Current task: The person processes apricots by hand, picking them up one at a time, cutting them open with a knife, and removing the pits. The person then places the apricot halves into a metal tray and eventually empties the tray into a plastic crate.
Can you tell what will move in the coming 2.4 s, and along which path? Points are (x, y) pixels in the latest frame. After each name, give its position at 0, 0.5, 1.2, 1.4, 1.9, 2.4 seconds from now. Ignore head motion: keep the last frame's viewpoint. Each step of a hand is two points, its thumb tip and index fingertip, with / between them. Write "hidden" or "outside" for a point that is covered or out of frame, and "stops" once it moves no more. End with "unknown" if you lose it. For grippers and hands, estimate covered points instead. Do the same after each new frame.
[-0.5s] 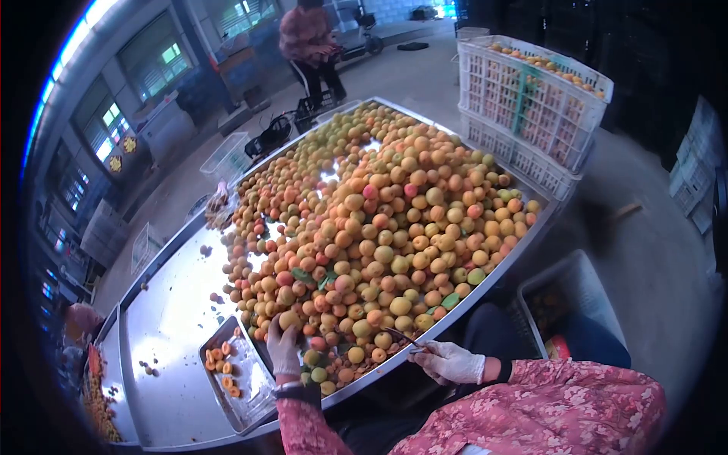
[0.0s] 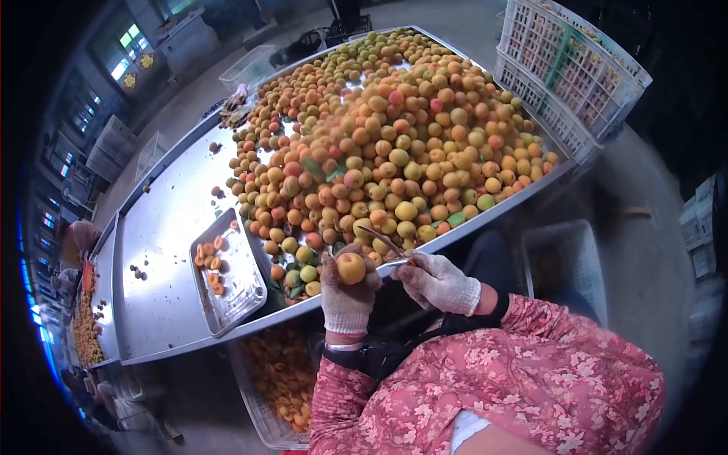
yellow-orange apricot: (350, 268) (368, 301) (379, 309) (381, 298) (373, 281) (357, 282)
small knife with orange handle: (390, 246) (376, 287) (382, 292) (392, 281) (399, 299) (391, 295)
left hand: (321, 258)/(353, 245) (331, 290)/(363, 277) (358, 292)/(379, 293) (373, 283)/(373, 278) (368, 287)/(369, 263) (350, 295)/(345, 259)
right hand: (400, 269)/(397, 278) (387, 309)/(383, 295) (387, 311)/(387, 306) (393, 289)/(391, 309) (407, 285)/(411, 319) (398, 316)/(408, 309)

